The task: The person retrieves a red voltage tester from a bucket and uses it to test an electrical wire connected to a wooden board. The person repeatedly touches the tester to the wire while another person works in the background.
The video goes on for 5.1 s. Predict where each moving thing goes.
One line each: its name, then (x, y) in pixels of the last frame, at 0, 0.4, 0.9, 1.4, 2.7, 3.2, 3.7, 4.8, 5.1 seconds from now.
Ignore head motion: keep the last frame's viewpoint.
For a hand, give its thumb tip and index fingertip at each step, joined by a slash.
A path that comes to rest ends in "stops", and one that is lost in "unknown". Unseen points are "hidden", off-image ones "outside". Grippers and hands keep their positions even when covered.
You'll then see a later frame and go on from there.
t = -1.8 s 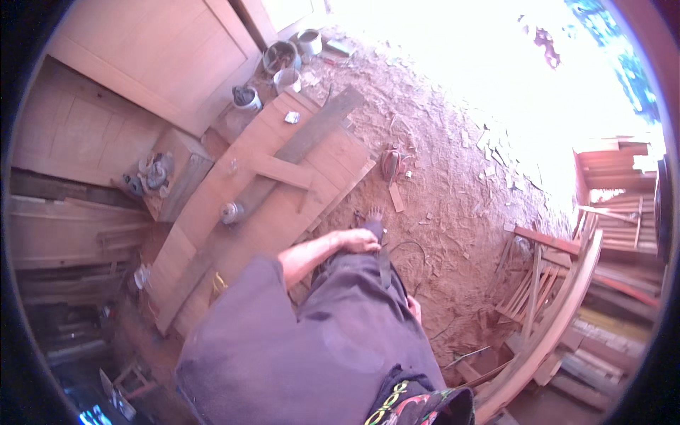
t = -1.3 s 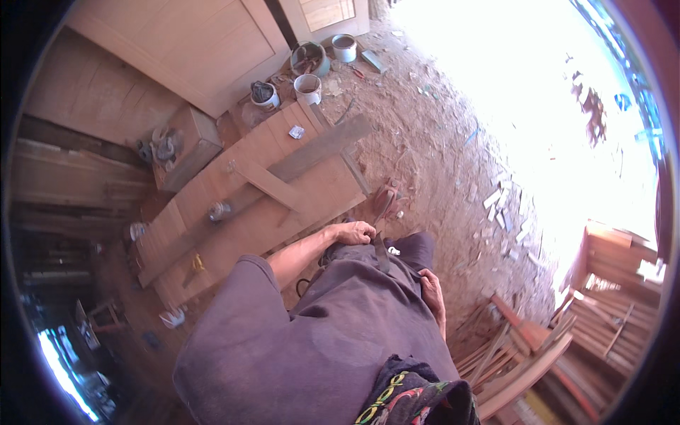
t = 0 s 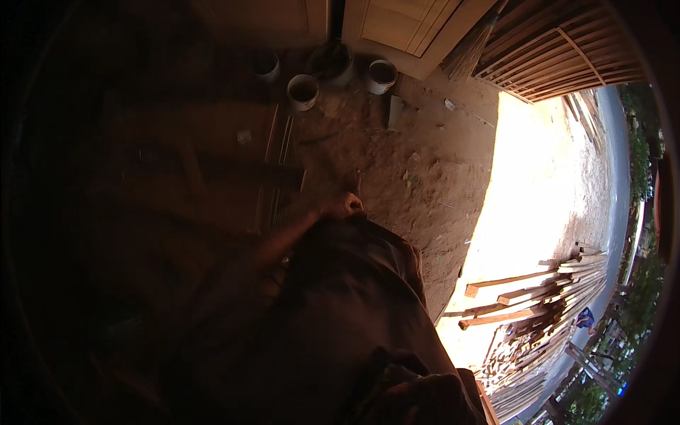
left hand: (363, 214)/(361, 212) (338, 160)/(341, 156) (322, 120)/(327, 133) (330, 123)/(318, 124) (316, 110)/(305, 115) stops
right hand: (396, 245)/(394, 243) (393, 147)/(387, 144) (361, 88)/(355, 93) (354, 65)/(351, 66) (321, 77)/(315, 71) (330, 68)/(324, 66) (326, 70)/(321, 69) (273, 72)/(271, 69) (312, 70)/(311, 63)

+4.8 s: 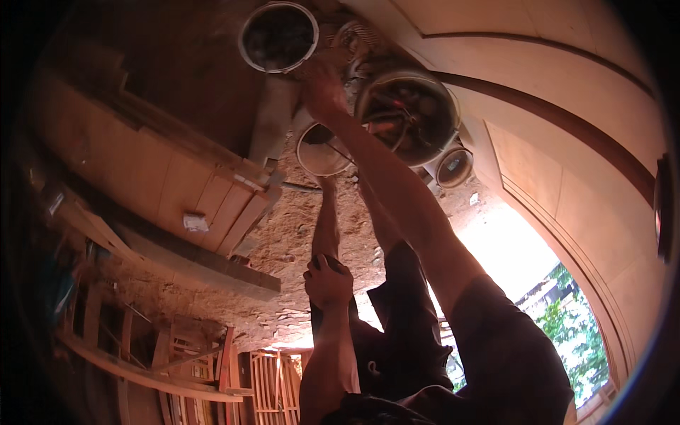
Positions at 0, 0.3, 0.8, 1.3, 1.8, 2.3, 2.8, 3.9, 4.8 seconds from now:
red voltage tester: hidden hidden hidden hidden hidden (428, 108) (404, 274) outside (180, 418)
left hand: (340, 267)/(322, 256) (336, 264)/(318, 253) (334, 263)/(317, 251) (335, 262)/(318, 250) (335, 264)/(317, 253) (342, 259)/(325, 251) (387, 329)/(343, 305) outside (183, 418)/(181, 415)
right hand: (306, 83)/(305, 68) (378, 103)/(387, 87) (399, 143)/(400, 133) (394, 92)/(399, 80) (390, 106)/(392, 99) (436, 99)/(435, 94) (497, 249)/(481, 246) outside (185, 420)/(177, 419)

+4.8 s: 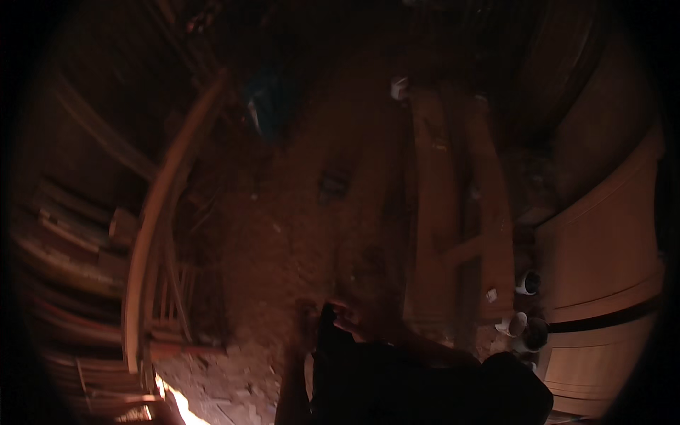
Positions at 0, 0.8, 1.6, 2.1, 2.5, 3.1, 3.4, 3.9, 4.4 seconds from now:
red voltage tester: (338, 310) (361, 107) (394, 22) outside outside outside outside outside outside
left hand: (313, 313)/(318, 309) (352, 113)/(356, 118) (390, 26)/(391, 31) (382, 8)/(385, 9) (401, 1)/(402, 4) outside outside outside (474, 1)/(475, 0)
right hand: (340, 321)/(330, 302) (363, 103)/(363, 100) (405, 13)/(400, 16) outside outside outside outside outside outside

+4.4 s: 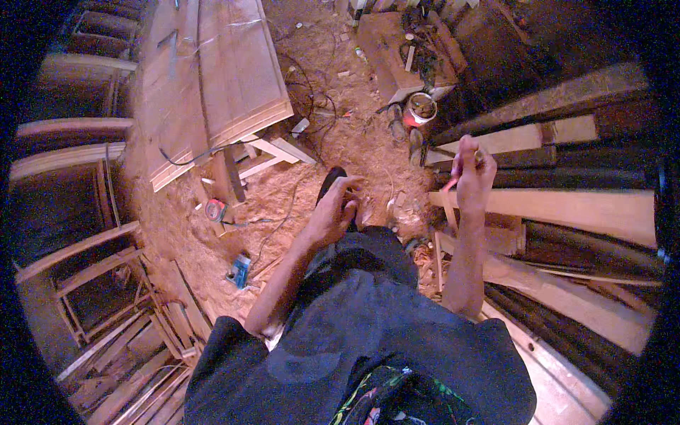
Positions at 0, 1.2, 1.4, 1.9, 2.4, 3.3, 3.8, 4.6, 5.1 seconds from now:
red voltage tester: (457, 177) (352, 149) (341, 151) (351, 122) (364, 111) (365, 106) (359, 102) (378, 33) (274, 65)
white power strip: (301, 125) (300, 132) (293, 139) (301, 124) (318, 120) (326, 121) (312, 116) stops
orange plug with black cord: hidden (348, 122) (345, 127) (347, 100) (334, 99) (336, 97) (328, 95) hidden hidden
left hand: (353, 203)/(358, 187) (304, 132)/(295, 131) (297, 135)/(290, 131) (309, 108)/(302, 108) (322, 104)/(320, 98) (327, 90)/(327, 92) (321, 85)/(313, 88) (361, 167)/(357, 173) (366, 236)/(366, 238)
right hand: (464, 139)/(460, 157) (346, 125)/(349, 129) (340, 127)/(345, 131) (346, 104)/(347, 109) (335, 102)/(339, 103) (337, 99)/(340, 100) (331, 96)/(334, 94) (375, 30)/(376, 33) (309, 82)/(285, 73)

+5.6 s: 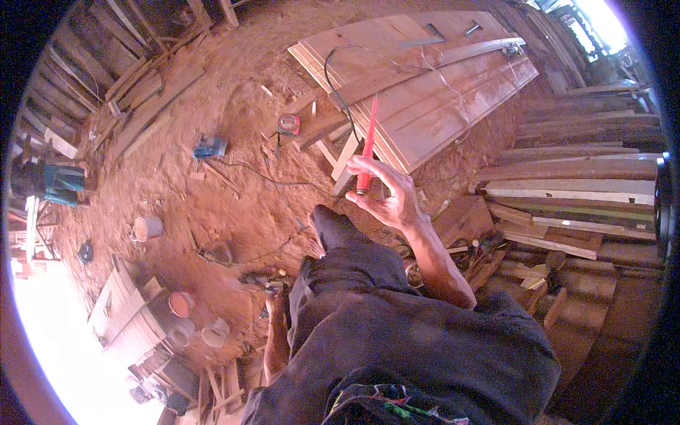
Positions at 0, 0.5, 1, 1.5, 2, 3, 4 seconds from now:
red voltage tester: (368, 152) (320, 93) (315, 59) (317, 52) (286, 49) (306, 6) outside
left hand: (281, 290)/(282, 289) (243, 269)/(244, 270) (198, 234)/(200, 234) (178, 219)/(180, 218) (173, 148)/(174, 148) (230, 30)/(231, 31) (347, 0)/(341, 8)
right hand: (349, 201)/(357, 157) (302, 127)/(310, 95) (303, 74)/(313, 55) (301, 63)/(315, 53) (266, 60)/(284, 50) (286, 0)/(303, 5) outside

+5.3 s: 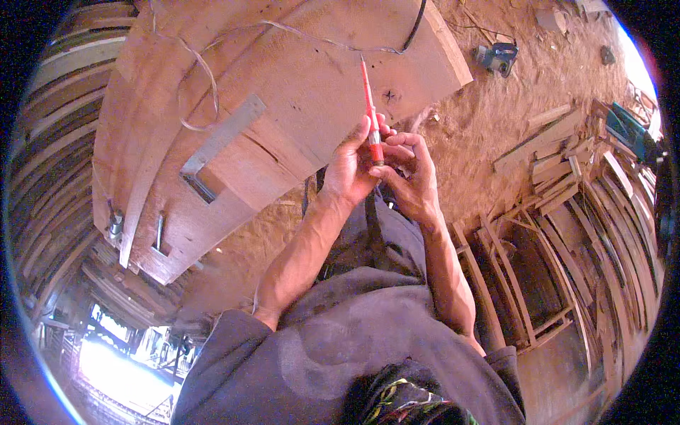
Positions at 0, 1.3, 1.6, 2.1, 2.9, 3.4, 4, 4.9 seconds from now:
red voltage tester: (372, 117) (363, 115) (365, 111) (390, 115) (404, 107) (408, 110) stops
left hand: (359, 119)/(378, 119) (352, 113)/(369, 112) (352, 111)/(370, 109) (385, 118)/(394, 122) (399, 113)/(403, 112) (400, 114)/(406, 114) stops
right hand: (371, 173)/(389, 143) (361, 165)/(382, 141) (364, 162)/(386, 140) (386, 176)/(389, 141) (416, 157)/(416, 128) (427, 159)/(419, 128) (432, 162)/(426, 128) (435, 160)/(426, 127)

